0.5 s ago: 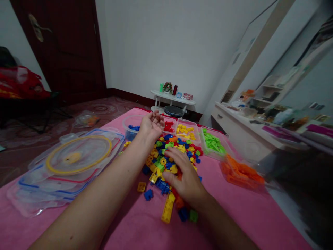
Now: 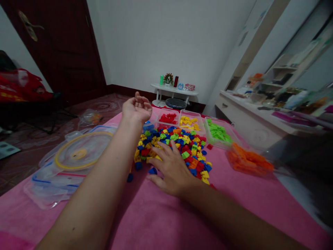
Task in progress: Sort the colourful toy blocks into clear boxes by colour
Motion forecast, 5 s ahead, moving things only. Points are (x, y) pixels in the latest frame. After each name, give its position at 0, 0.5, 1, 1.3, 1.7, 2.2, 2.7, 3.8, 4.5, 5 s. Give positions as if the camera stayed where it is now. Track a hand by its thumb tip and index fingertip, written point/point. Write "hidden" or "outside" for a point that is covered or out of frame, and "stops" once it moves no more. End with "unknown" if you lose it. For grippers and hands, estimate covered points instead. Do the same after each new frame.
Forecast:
pile of colourful toy blocks: (177, 151) (176, 152) (165, 160) (168, 162) (178, 164) stops
bunch of yellow blocks: hidden hidden hidden (172, 138) (185, 142) (189, 127) (205, 145) (185, 134) (193, 125) (198, 128)
left hand: (138, 99)/(140, 91) (135, 96)/(135, 89) (148, 100)/(151, 98) (164, 105)/(167, 108) (163, 131)/(167, 127) (187, 127)/(188, 127) (182, 126)/(180, 129) (187, 126)/(180, 130) (190, 132)/(188, 124) (180, 128)/(180, 125)
right hand: (147, 177)/(147, 161) (124, 157)/(123, 146) (163, 153)/(163, 150) (174, 147)/(178, 145) (185, 146)/(188, 144) (190, 129)/(188, 119) (200, 151)/(199, 147) (182, 141)/(185, 143) (192, 130)/(191, 131) (196, 132)/(198, 134)

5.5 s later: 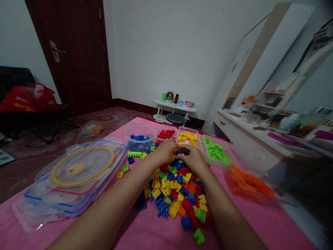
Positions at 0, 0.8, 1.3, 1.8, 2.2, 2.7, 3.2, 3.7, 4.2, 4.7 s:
bunch of blue blocks: hidden (179, 163) (182, 150) (146, 125) hidden hidden hidden hidden hidden hidden
small green block: hidden hidden hidden hidden hidden hidden (181, 161) (181, 153) (185, 152) hidden
left hand: (177, 157)/(181, 149) (171, 164)/(175, 161) (186, 139)/(190, 149) (155, 124)/(154, 126) (156, 142)/(152, 141) (155, 154)/(151, 154) (167, 155)/(170, 153) (183, 149)/(179, 149) (191, 147)/(184, 145) (183, 154)/(183, 151)
right hand: (180, 154)/(178, 147) (181, 168)/(182, 166) (183, 150)/(183, 144) (184, 149)/(183, 146) (184, 151)/(182, 150) (183, 155)/(181, 155) (181, 163)/(179, 158) (181, 156)/(178, 144) (182, 155)/(180, 149) unknown

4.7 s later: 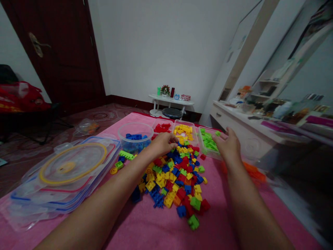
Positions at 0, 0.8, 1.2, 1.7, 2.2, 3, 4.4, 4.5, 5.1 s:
bunch of red blocks: hidden hidden hidden hidden hidden (189, 152) (160, 130) (168, 138) hidden
left hand: (177, 146)/(178, 143) (171, 153)/(172, 152) (180, 144)/(178, 146) (178, 146)/(176, 147) (181, 168)/(186, 160) (177, 164)/(183, 167) (166, 123)/(167, 124) (175, 130)/(176, 131) (175, 125)/(175, 125)

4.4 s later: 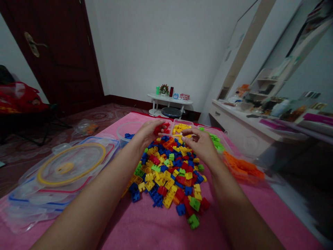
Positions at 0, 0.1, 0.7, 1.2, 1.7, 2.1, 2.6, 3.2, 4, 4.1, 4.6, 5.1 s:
bunch of red blocks: (159, 129) (167, 137) hidden hidden hidden hidden hidden hidden hidden hidden hidden hidden
small yellow block: hidden hidden hidden hidden hidden (188, 151) (190, 153) (191, 153) (196, 145) (196, 146) hidden hidden
left hand: (165, 122)/(166, 123) (174, 129)/(175, 130) (174, 124)/(174, 124) (175, 135)/(175, 130) (175, 148)/(175, 145) stops
right hand: (182, 138)/(181, 134) (181, 138)/(179, 134) (190, 133)/(188, 131) (186, 141)/(183, 132) (189, 145)/(185, 142) (186, 155)/(185, 149) (188, 156)/(188, 151) (188, 159)/(189, 154) (189, 149)/(187, 147) (189, 151)/(187, 150) (189, 125)/(194, 119) (182, 152)/(181, 149)

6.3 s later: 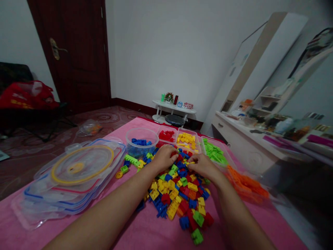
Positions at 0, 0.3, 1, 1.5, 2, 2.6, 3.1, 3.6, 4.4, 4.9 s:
pile of colourful toy blocks: (171, 185) (171, 185) (171, 185) (173, 173) (172, 178) (176, 179) (178, 176) (181, 176) (186, 178) (187, 179)
small green block: (192, 163) (205, 140) hidden hidden hidden hidden hidden hidden hidden hidden
left hand: (178, 156)/(178, 155) (178, 155)/(178, 154) (174, 132)/(178, 136) (156, 114)/(161, 117) (152, 108)/(156, 111) (149, 108)/(153, 110) (149, 107)/(153, 110) (151, 107)/(153, 110) (171, 136)/(173, 140) (175, 149)/(177, 152)
right hand: (190, 165)/(189, 167) (193, 141)/(197, 134) (173, 160)/(170, 162) (115, 180)/(114, 177) (112, 200)/(114, 187) (150, 181)/(153, 175) (140, 173)/(141, 172) unknown

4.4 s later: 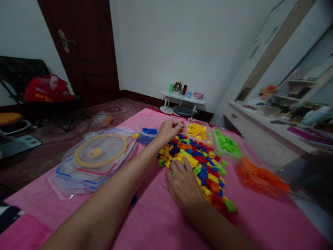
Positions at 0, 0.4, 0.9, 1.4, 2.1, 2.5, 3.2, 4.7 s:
pile of colourful toy blocks: (198, 167) (199, 168) (194, 172) (195, 179) stops
long green block: hidden hidden (177, 162) (188, 154) (193, 149) (197, 150) (206, 140) hidden
left hand: (183, 125)/(185, 129) (186, 138)/(189, 142) (186, 144)/(190, 139) (184, 166)/(184, 161) (191, 149)/(194, 145) (193, 148)/(194, 142) (209, 151)/(204, 141) (189, 148)/(185, 148)
right hand: (168, 177)/(167, 175) (162, 178)/(160, 176) (151, 192)/(146, 183) (196, 154)/(191, 149) (201, 149)/(197, 144) (200, 150)/(196, 141) (215, 138)/(212, 138) (201, 159)/(196, 152)

